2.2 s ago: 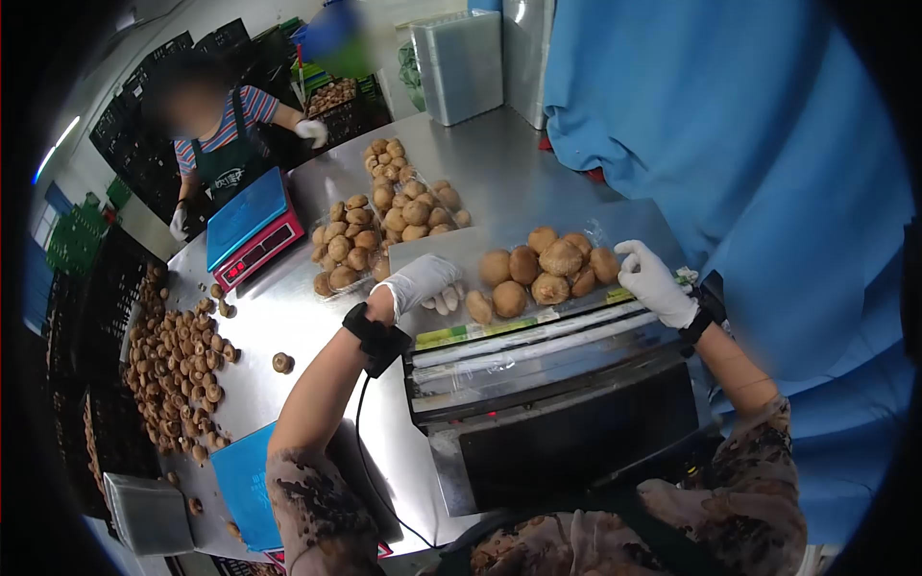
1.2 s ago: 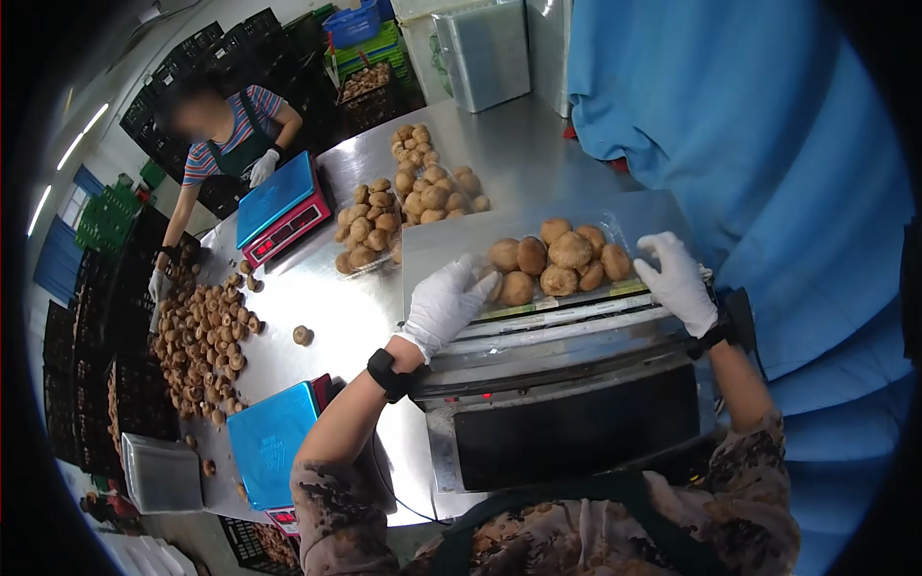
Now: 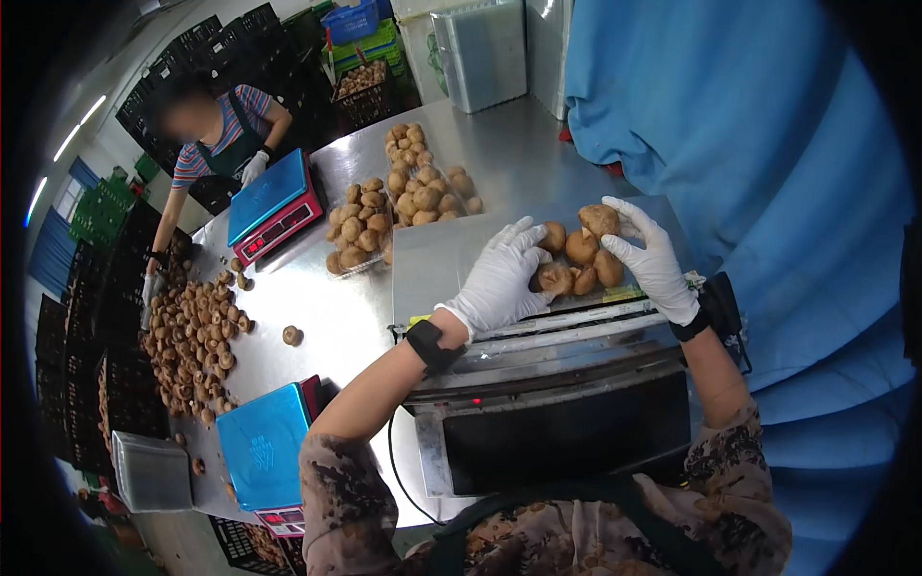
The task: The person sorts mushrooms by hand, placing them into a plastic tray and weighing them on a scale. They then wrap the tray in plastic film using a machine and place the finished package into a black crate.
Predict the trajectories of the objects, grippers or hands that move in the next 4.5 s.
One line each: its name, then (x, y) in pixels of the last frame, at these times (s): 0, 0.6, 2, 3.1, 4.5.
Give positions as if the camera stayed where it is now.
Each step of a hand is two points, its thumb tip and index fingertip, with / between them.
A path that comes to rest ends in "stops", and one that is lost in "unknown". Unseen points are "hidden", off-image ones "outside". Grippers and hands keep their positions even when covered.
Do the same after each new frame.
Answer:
clear plastic tray of mushrooms: (565, 259) (536, 263) stops
brown mushroom: (598, 222) (492, 260) (445, 479) (280, 545) hidden
left hand: (545, 287)/(547, 253) (459, 262)/(493, 258) (403, 538)/(433, 502) (268, 562)/(240, 543) (198, 512)/(189, 508)
right hand: (602, 241)/(604, 203) (554, 304)/(548, 265) (454, 533)/(428, 507) (252, 558)/(239, 555) (204, 505)/(195, 498)

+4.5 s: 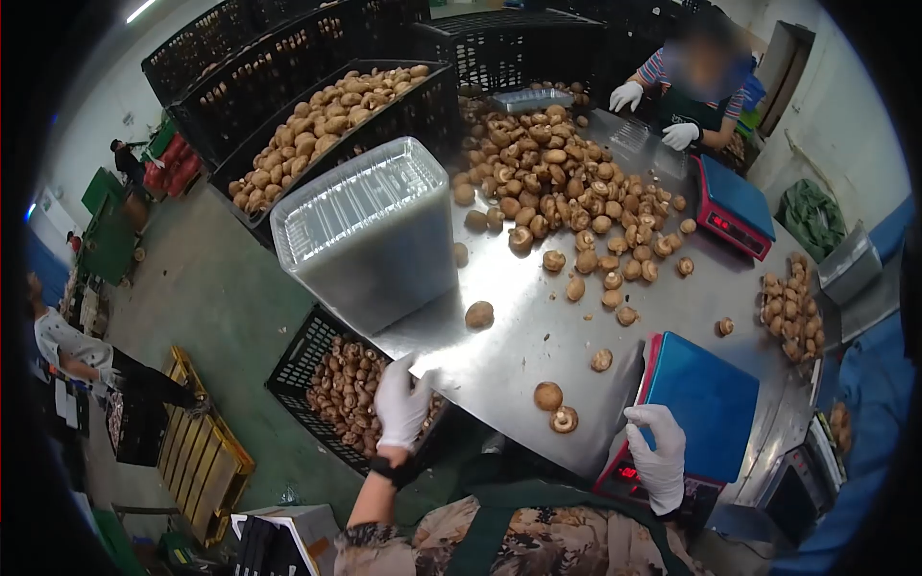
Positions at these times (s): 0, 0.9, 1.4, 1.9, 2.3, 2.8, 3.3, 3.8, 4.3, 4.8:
brown mushroom: hidden (545, 222) (607, 263) (676, 407) (748, 529) (800, 531) (858, 449) (848, 423) stops
left hand: (428, 374)/(412, 354) (546, 235)/(538, 215) (588, 240)/(621, 257) (676, 404)/(671, 395) (741, 538)/(743, 511) (816, 500)/(819, 480) (831, 449)/(844, 431) (829, 449)/(841, 432) (833, 419)/(837, 409) (816, 428)/(807, 428)
right hand: (628, 430)/(633, 415) (645, 446)/(649, 434) (622, 419)/(627, 405) (671, 454)/(707, 422) (743, 544)/(767, 530) (789, 540)/(808, 529) (851, 457)/(862, 448) (845, 431)/(852, 418) (854, 460)/(857, 454) (842, 477)/(836, 488)

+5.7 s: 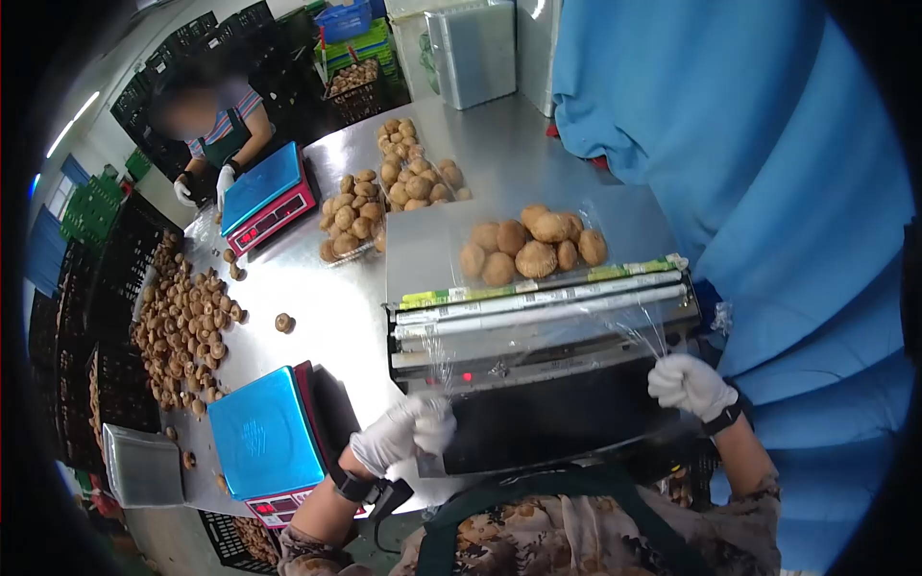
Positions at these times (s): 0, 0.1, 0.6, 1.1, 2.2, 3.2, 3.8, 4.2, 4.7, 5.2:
clear plastic tray of mushrooms: (533, 246) (533, 246) (533, 246) (533, 249) (538, 248) (553, 398) (551, 396) (550, 414) (550, 485) (533, 533)
clear plastic film: (550, 353) (549, 348) (522, 228) (525, 237) (533, 247) (549, 377) (552, 377) (548, 401) (557, 479) (543, 537)
left hand: (430, 400)/(415, 414) (419, 390)/(398, 414) (452, 196)/(462, 202) (448, 208)/(463, 220) (440, 243)/(446, 254) (463, 392)/(466, 395) (432, 379)/(440, 385) (482, 403)/(478, 387) (491, 503)/(518, 477) (505, 467)/(545, 457)
right hand: (668, 360)/(692, 373) (693, 345)/(716, 362) (603, 177)/(586, 184) (603, 205)/(598, 219) (616, 216)/(619, 214) (648, 366)/(642, 382) (658, 343)/(658, 356) (624, 366)/(625, 369) (657, 443)/(648, 433) (609, 538)/(598, 530)

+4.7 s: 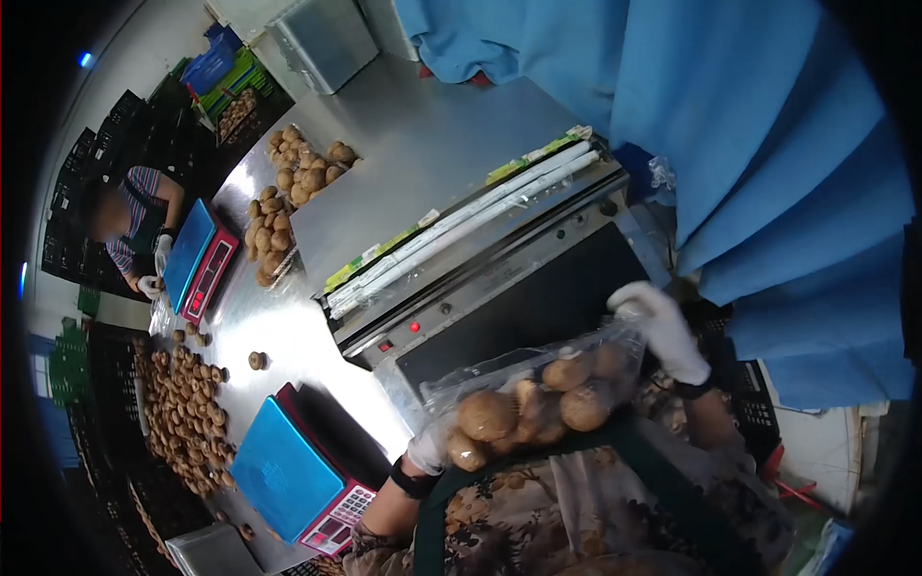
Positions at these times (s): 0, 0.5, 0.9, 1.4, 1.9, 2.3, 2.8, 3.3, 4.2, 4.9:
clear plastic tray of mushrooms: (536, 403) (537, 459) (587, 453) (703, 403) (664, 363) (679, 387) hidden hidden hidden hidden
clear plastic film: (536, 395) (543, 461) (609, 463) (708, 404) (666, 363) hidden hidden hidden hidden hidden
left hand: (482, 443)/(502, 407) (452, 400)/(504, 376) (558, 400)/(580, 396) (692, 398)/(682, 380) (633, 405)/(628, 404) (531, 400)/(541, 379) (288, 275)/(301, 271) (293, 256)/(302, 249) (296, 261)/(304, 251) (258, 266)/(259, 255)
right hand: (626, 318)/(612, 312) (623, 438)/(609, 433) (664, 468)/(650, 448) (733, 436)/(724, 425) (693, 383)/(696, 382) (716, 381)/(708, 380) unknown

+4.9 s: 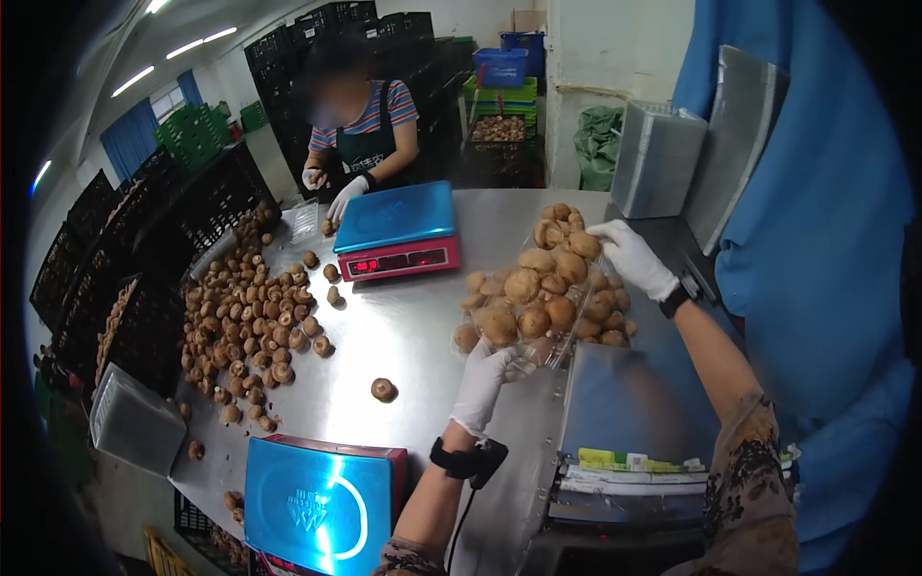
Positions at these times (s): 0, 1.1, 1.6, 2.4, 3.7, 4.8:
clear plastic tray of mushrooms: (540, 294) (710, 422) (719, 423) (714, 422) (702, 420) (702, 420)
brown mushroom: hidden (749, 438) (749, 438) (749, 438) (763, 484) (191, 540)
left hand: (514, 348)/(516, 333) (644, 422)/(618, 419) (680, 426)/(674, 374) (674, 431)/(668, 379) (764, 512)/(775, 461) (184, 533)/(195, 536)
right hand: (607, 244)/(592, 232) (768, 404)/(771, 381) (756, 412)/(759, 396) (752, 413)/(748, 392) (753, 513)/(773, 460) outside

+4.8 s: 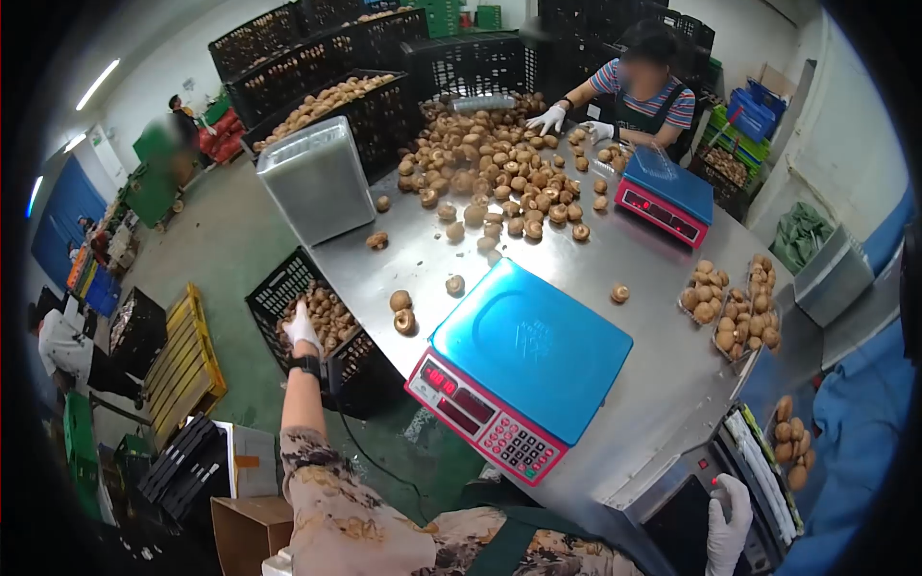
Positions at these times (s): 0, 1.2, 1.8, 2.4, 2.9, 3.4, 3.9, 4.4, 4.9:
brown mushroom: hidden (560, 223) (664, 409) (799, 474) (789, 464) (786, 464) (799, 478) stops
clear plastic film: hidden hidden hidden hidden hidden hidden (770, 489) (760, 489) (781, 514)
left hand: (295, 301)/(298, 310) (551, 209)/(555, 215) (681, 384)/(690, 379) (747, 522)/(734, 515) (790, 406)/(789, 384) (782, 430)/(791, 397) (788, 415)/(794, 384) (744, 454)/(726, 441) (756, 480)/(744, 487)
right hand: (719, 499)/(725, 476) (723, 480)/(727, 472) (668, 434)/(712, 379) (793, 488)/(819, 471) (788, 477)/(807, 457) (786, 476)/(806, 456) (807, 522)/(811, 517) (782, 525)/(778, 534) (790, 565)/outside

